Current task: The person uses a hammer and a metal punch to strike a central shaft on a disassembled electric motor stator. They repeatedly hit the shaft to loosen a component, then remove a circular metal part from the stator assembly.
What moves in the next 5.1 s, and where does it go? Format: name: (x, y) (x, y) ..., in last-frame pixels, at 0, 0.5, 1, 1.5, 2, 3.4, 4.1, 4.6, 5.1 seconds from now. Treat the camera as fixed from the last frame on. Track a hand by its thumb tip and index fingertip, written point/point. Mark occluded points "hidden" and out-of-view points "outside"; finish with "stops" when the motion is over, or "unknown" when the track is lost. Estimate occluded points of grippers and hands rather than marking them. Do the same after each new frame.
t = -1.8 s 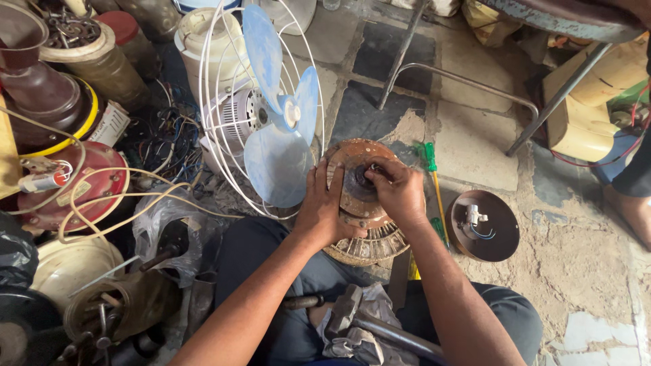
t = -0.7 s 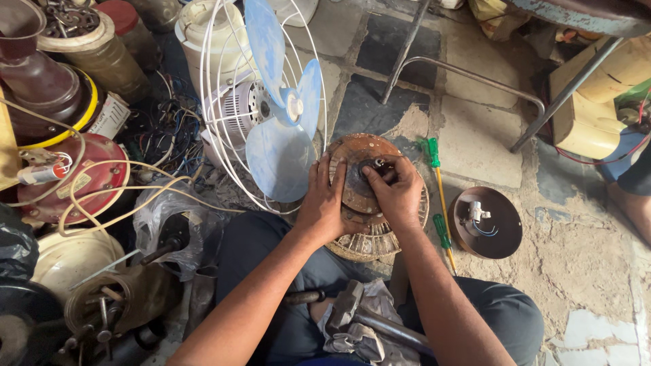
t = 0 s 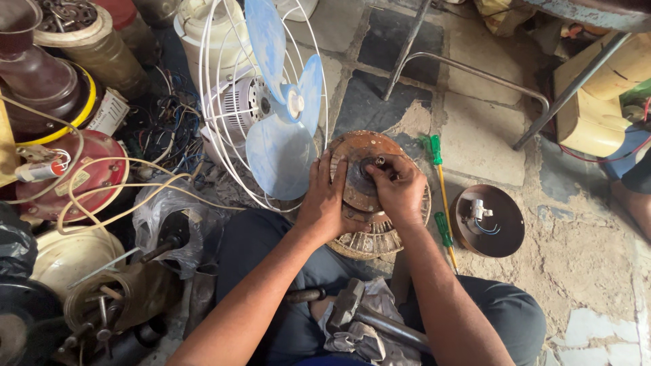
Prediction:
round brown fan motor with shaft: (366, 174) (367, 175) (367, 174) (367, 174) (367, 174) (388, 190) (402, 190) (385, 200) (382, 176)
left hand: (368, 233)/(341, 158) (368, 232)/(339, 159) (369, 232)/(340, 158) (367, 232)/(340, 159) (368, 231)/(340, 157) (400, 272)/(387, 245) (346, 202)/(370, 199) (386, 213)/(368, 193) (382, 208)/(359, 160)
right hand: (370, 169)/(379, 159) (376, 172)/(379, 157) (383, 167)/(380, 158) (384, 167)/(386, 154) (394, 154)/(384, 145) (439, 126)/(423, 149) (472, 123)/(447, 150) (455, 147)/(433, 167) (456, 187)/(444, 196)

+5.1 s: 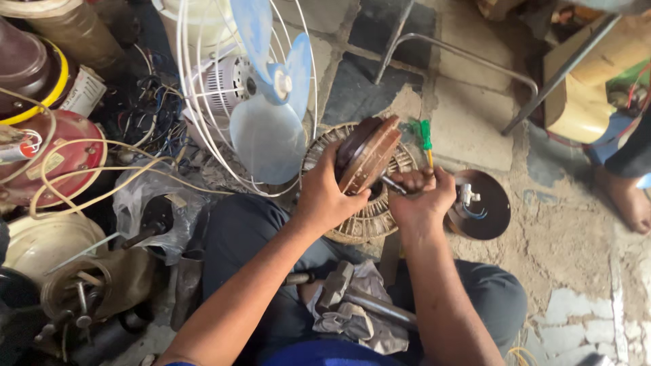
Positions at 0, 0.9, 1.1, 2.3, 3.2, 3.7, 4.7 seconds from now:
round brown fan motor with shaft: (367, 156) (386, 152) (387, 152) (390, 157) (392, 158) (389, 154) (384, 147)
left hand: (367, 188)/(344, 139) (378, 183)/(367, 131) (378, 184)/(368, 131) (377, 189)/(370, 133) (385, 193)/(379, 142) (378, 190)/(375, 141) (379, 179)/(369, 131)
right hand: (440, 167)/(429, 176) (396, 194)/(406, 184) (396, 193)/(405, 190) (403, 183)/(399, 195) (393, 193)/(395, 181) (388, 189)/(383, 197) (396, 175)/(397, 177)

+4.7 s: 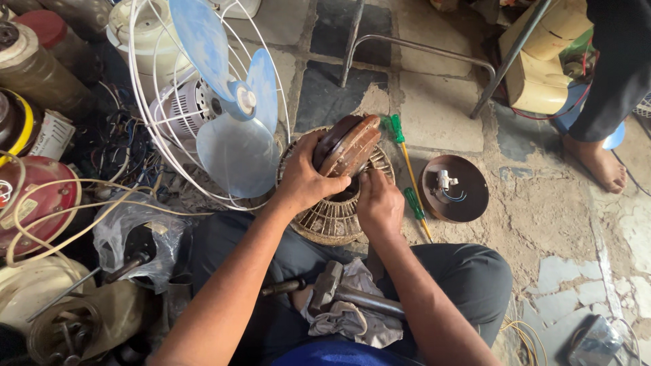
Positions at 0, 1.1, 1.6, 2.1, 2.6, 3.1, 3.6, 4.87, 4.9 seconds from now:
round brown fan motor with shaft: (348, 147) (337, 146) (335, 143) (346, 149) (352, 153) (377, 167) (355, 154) (378, 183) (378, 183)
left hand: (346, 179)/(330, 134) (335, 166)/(321, 130) (333, 165)/(317, 129) (351, 182)/(326, 134) (353, 182)/(332, 140) (371, 197)/(354, 152) (353, 181)/(335, 140) (383, 216)/(369, 187) (383, 216)/(369, 187)
right hand: (365, 173)/(368, 174) (375, 168)/(368, 192) (372, 177)/(379, 165) (367, 177)/(373, 181) (370, 182)/(369, 184) (382, 197)/(375, 192) (372, 189)/(378, 179) (436, 190)/(410, 179) (436, 191)/(410, 181)

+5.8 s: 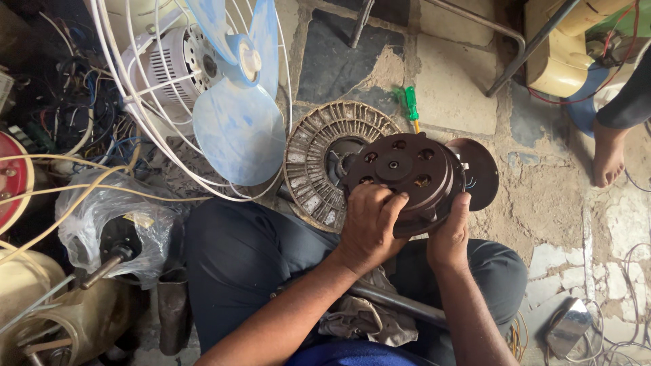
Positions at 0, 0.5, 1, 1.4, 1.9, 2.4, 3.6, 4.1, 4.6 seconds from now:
round brown fan motor with shaft: (405, 183) (406, 183) (406, 183) (405, 183) (405, 184) (405, 184) (389, 155) (379, 152) (382, 152)
left hand: (408, 225)/(405, 193) (412, 230)/(407, 195) (409, 233)/(407, 195) (413, 237)/(407, 196) (409, 235)/(408, 196) (405, 236)/(408, 196) (389, 197)/(359, 143) (377, 196)/(345, 139) (378, 194)/(350, 141)
right hand: (469, 197)/(440, 179) (468, 198)/(438, 179) (468, 197)/(436, 182) (467, 196)/(436, 182) (467, 199)/(439, 181) (468, 200)/(437, 183) (421, 135)/(432, 109) (399, 158)/(422, 115) (391, 183)/(408, 150)

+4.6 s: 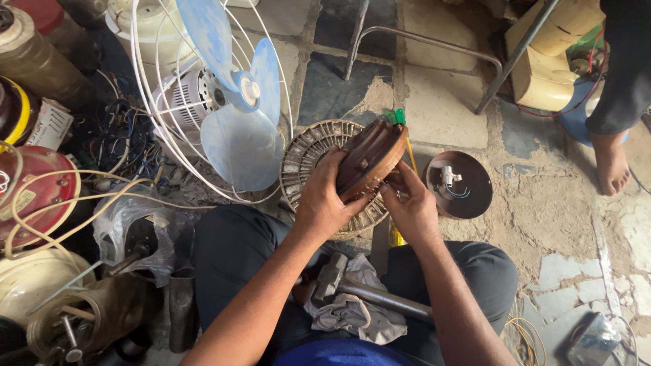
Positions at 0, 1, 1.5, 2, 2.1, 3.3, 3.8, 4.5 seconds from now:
round brown fan motor with shaft: (371, 161) (333, 170) (331, 166) stops
small yellow-handled screwdriver: (396, 234) (396, 234) (396, 234) (399, 233) (398, 232) (372, 129) (384, 141) (385, 142)
left hand: (368, 195)/(340, 150) (316, 158)/(300, 154) (283, 173)/(278, 161) (282, 166)/(281, 162) (280, 164)/(278, 161) (282, 153)/(281, 148) (294, 136)/(293, 132) (292, 136)/(292, 130)
right hand: (383, 188)/(398, 160) (357, 153)/(356, 142) (432, 137)/(428, 129) (398, 229)/(415, 236) (394, 232)/(413, 237) (361, 138)/(359, 129) (374, 149)/(370, 139) (376, 151)/(370, 140)

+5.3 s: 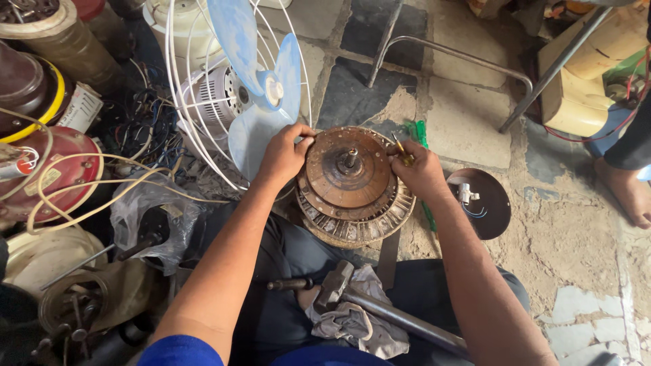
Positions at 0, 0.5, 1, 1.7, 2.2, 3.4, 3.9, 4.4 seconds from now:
left hand: (312, 138)/(309, 135) (314, 139)/(308, 135) (354, 159)/(358, 143) (366, 159)/(348, 148) (361, 161)/(348, 151) (356, 159)/(360, 147) (364, 157)/(345, 152) (353, 159)/(353, 148)

